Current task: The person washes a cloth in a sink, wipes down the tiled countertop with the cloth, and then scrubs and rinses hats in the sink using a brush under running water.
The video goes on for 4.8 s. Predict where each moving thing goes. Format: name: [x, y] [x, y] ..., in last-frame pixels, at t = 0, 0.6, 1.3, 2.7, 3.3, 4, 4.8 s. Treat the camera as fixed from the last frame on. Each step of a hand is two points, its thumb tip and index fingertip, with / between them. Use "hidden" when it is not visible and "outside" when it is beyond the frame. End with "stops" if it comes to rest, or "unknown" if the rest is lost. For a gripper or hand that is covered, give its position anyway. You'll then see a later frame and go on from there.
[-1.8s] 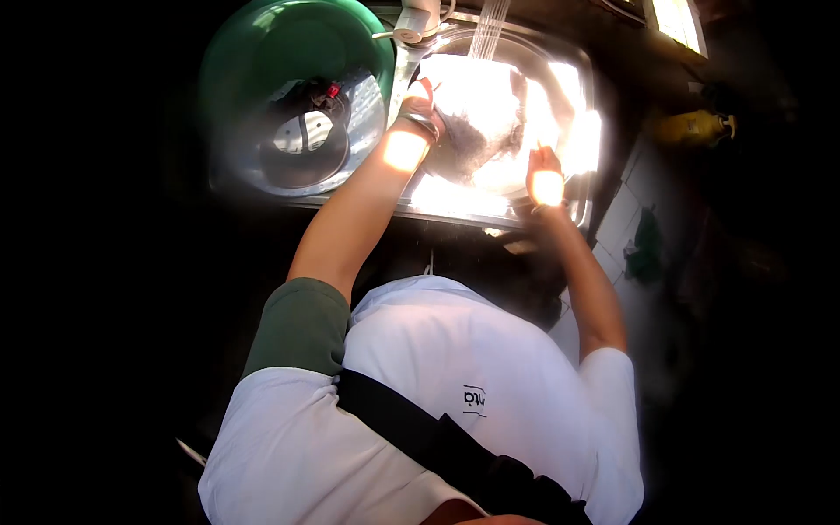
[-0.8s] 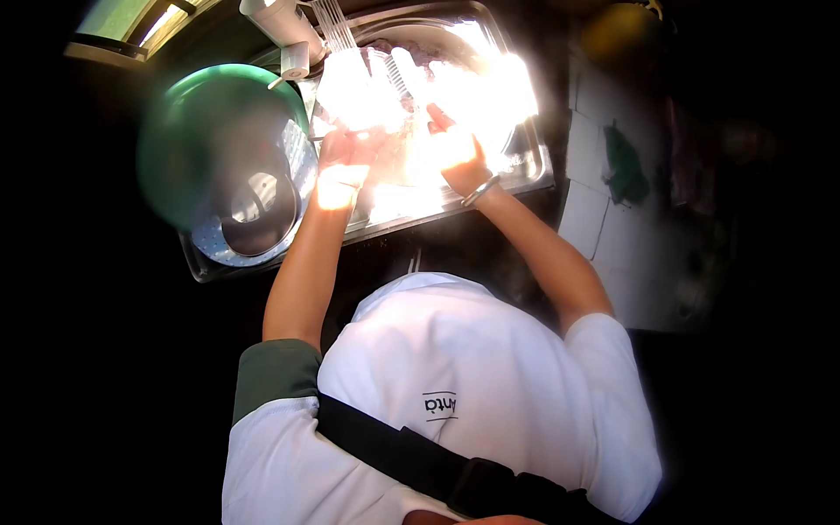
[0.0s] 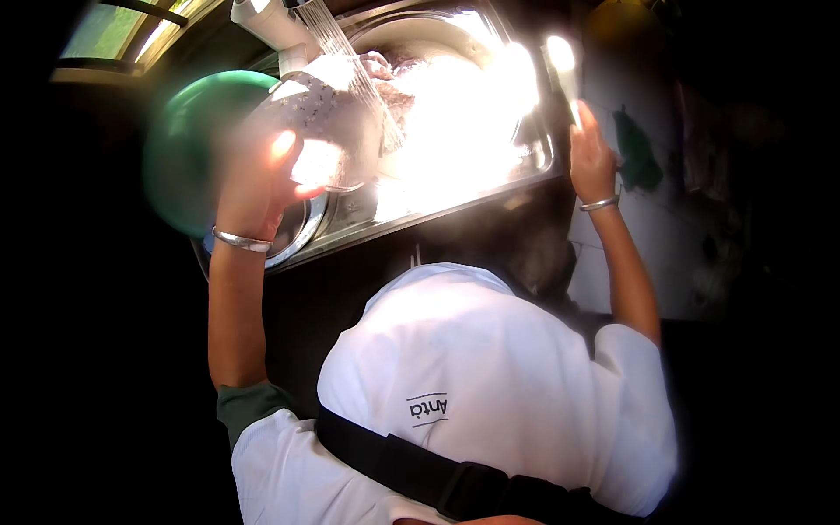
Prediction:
pinkish patterned hat: [328, 121] [267, 160] [275, 215] [305, 179] [327, 152] [332, 163] [356, 178]
cream long-handled scrub brush: [570, 85] [625, 232] [633, 221] stops
white faucet lever: [282, 79] [282, 79] [280, 79] [272, 94] stops
left hand: [284, 135]/[292, 123] [233, 234]/[239, 224] [225, 289]/[225, 272] [364, 200]/[344, 136] [375, 135]/[357, 115] [377, 118]/[377, 90] [400, 135]/[389, 126]
right hand: [575, 128]/[584, 102] [596, 208]/[612, 190] [262, 111]/[259, 102] [387, 182]/[379, 170] [374, 60]/[354, 63] [408, 62]/[381, 68] [378, 76]/[381, 94]

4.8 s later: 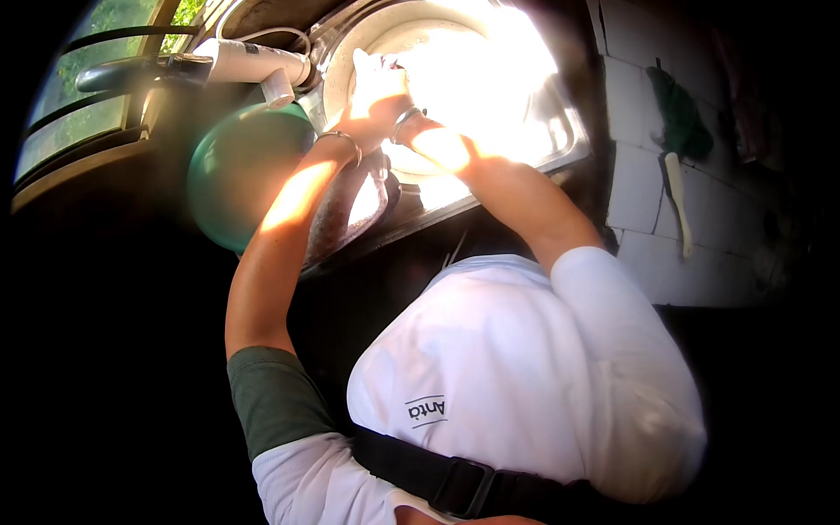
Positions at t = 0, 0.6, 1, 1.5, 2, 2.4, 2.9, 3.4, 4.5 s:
pinkish patterned hat: [362, 164] [268, 188] [274, 195] [270, 198] [278, 197] stops
green cloth: [679, 115] [679, 115] [679, 115] [679, 115] [679, 115] [679, 115] [672, 100] [477, 40] [373, 85]
round metal sink strainer: hidden hidden hidden hidden [548, 126] [710, 238] hidden hidden hidden
left hand: [387, 120]/[380, 112] [279, 165]/[277, 163] [322, 207]/[305, 157] [321, 198]/[292, 158] [313, 222]/[299, 197] [330, 235]/[323, 215] [386, 243]/[371, 222] [349, 229]/[338, 206] [369, 97]/[365, 76]
right hand: [337, 74]/[346, 90] [400, 75]/[419, 73] [410, 100]/[424, 91] [412, 100]/[424, 90] [527, 130]/[532, 109] [711, 255]/[719, 250] [674, 124]/[686, 113] [526, 34]/[508, 41] [348, 73]/[341, 61]

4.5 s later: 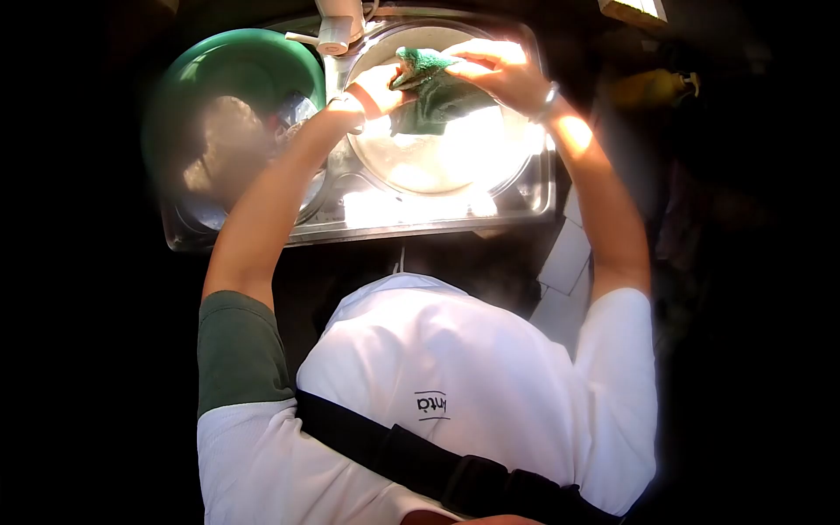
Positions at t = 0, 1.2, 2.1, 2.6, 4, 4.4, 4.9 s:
green cloth: [433, 89] hidden [427, 103] [390, 132] hidden [435, 145] [439, 199]
left hand: [411, 95]/[414, 75] [407, 112]/[429, 113] [372, 115]/[376, 123] [379, 102]/[405, 102] [437, 137]/[436, 134] [438, 158]/[425, 147] [421, 190]/[425, 164]
right hand: [454, 72]/[448, 57] [387, 122]/[388, 115] [412, 105]/[422, 99] [386, 131]/[385, 117] [407, 101]/[415, 107] [434, 145]/[435, 149] [472, 174]/[459, 155]

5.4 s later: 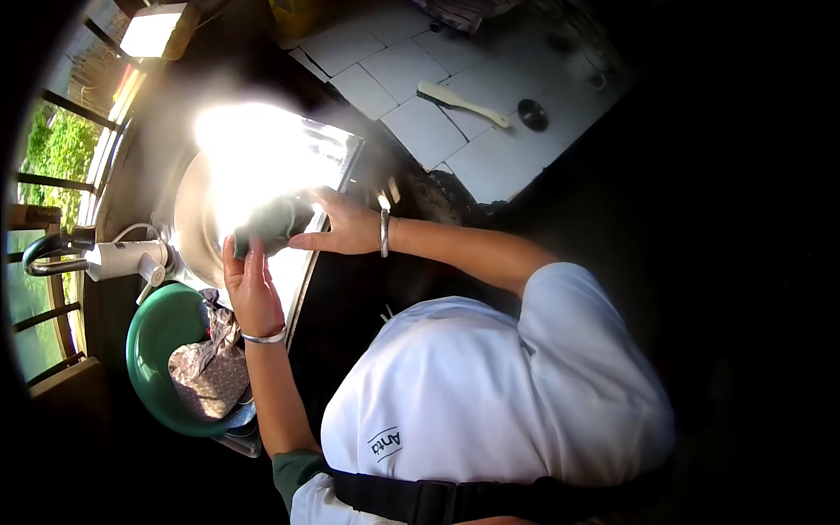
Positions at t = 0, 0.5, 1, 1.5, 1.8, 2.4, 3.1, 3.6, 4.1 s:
green cloth: [272, 223] [542, 134] [565, 113] [535, 67] [521, 32] [518, 27] [515, 14] stops
pink detergent bag: [462, 12] [462, 12] [462, 12] [462, 12] [462, 12] outside outside [341, 36] [340, 110]
dark metal water ladle: hidden hidden hidden hidden hidden hidden outside outside [412, 20]
left hand: [252, 244]/[246, 224] [544, 165]/[518, 125] [490, 153]/[467, 141] [531, 85]/[515, 80] [516, 37]/[507, 37] outside outside outside [356, 41]/[310, 59]
right hand: [296, 248]/[290, 175] [555, 131]/[545, 119] [568, 114]/[582, 100] [538, 71]/[546, 57] [517, 33]/[518, 20] [508, 25]/[515, 14] [507, 6]/outside [481, 5]/[475, 14] [431, 17]/[428, 23]

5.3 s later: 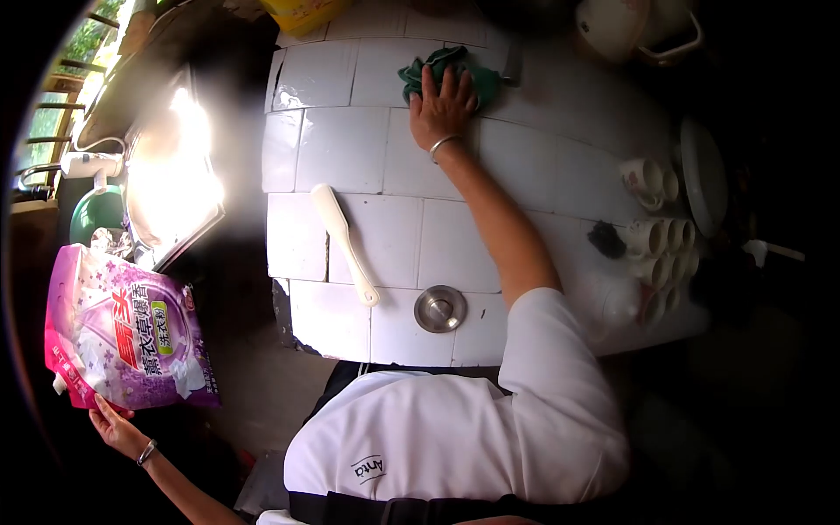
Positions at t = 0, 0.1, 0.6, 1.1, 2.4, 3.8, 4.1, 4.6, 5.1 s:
cream long-handled scrub brush: [344, 243] [344, 243] [344, 243] [344, 243] [344, 243] [231, 333] [221, 340] [244, 348] [305, 287]
green cloth: [449, 79] [443, 73] [311, 57] [437, 126] [390, 360] [234, 256] [239, 364] [287, 392] [447, 367]
pink detergent bag: [131, 335] [130, 336] [135, 360] [130, 342] hidden [355, 255] stops
left hand: [96, 396]/[99, 395] [96, 400]/[100, 400] [96, 413]/[99, 415] [98, 409]/[95, 402] [170, 312]/[156, 264] [235, 350]/[216, 331] [226, 358]/[205, 337] [255, 366]/[233, 345] [309, 299]/[300, 275]
right hand: [413, 96]/[427, 68] [408, 85]/[423, 60] [286, 86]/[284, 68] [392, 143]/[387, 128] [419, 293]/[431, 295] [239, 187]/[239, 158] [265, 305]/[260, 288] [302, 335]/[289, 323] [460, 300]/[461, 279]

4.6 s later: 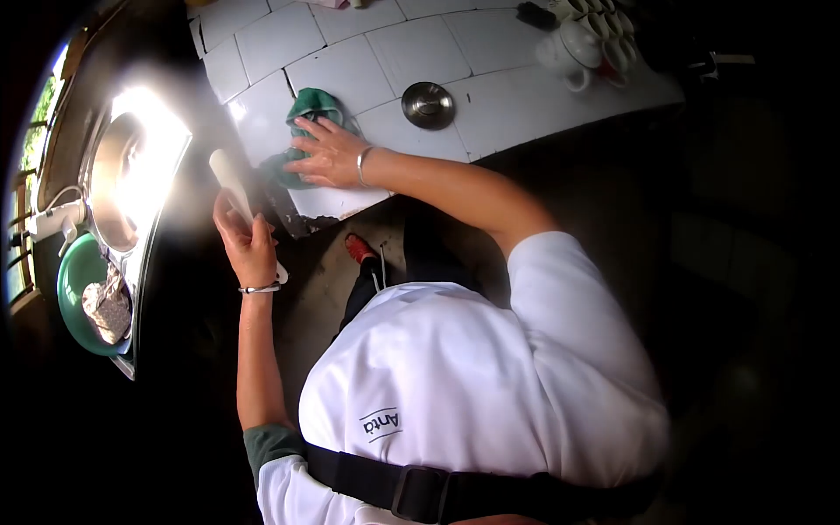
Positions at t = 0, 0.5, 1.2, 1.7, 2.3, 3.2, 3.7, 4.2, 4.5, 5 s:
cream long-handled scrub brush: [243, 207] [292, 102] [318, 87] [318, 87] [283, 85] [303, 102] stops
green cloth: [306, 135] [428, 38] [507, 103] [469, 58] [318, 171] [586, 109] [632, 129] [634, 88] [631, 43] [645, 84]
round metal sink strainer: [428, 105] [428, 105] [429, 105] [370, 40] [354, 40] stops
left hand: [261, 215]/[228, 191] [300, 113]/[286, 85] [435, 116]/[433, 76] [376, 50]/[366, 29] [289, 93]/[274, 79] [255, 126]/[235, 113] [242, 186]/[227, 178] [347, 244]/[330, 241] [403, 253]/[386, 248] [423, 209]/[410, 202]
right hand: [306, 178]/[287, 168] [422, 54]/[411, 36] [494, 117]/[493, 100] [445, 70]/[445, 54] [313, 215]/[296, 197] [577, 118]/[578, 110] [632, 129]/[634, 124] [629, 90]/[629, 79] [629, 40]/[630, 33] [637, 89]/[639, 78]

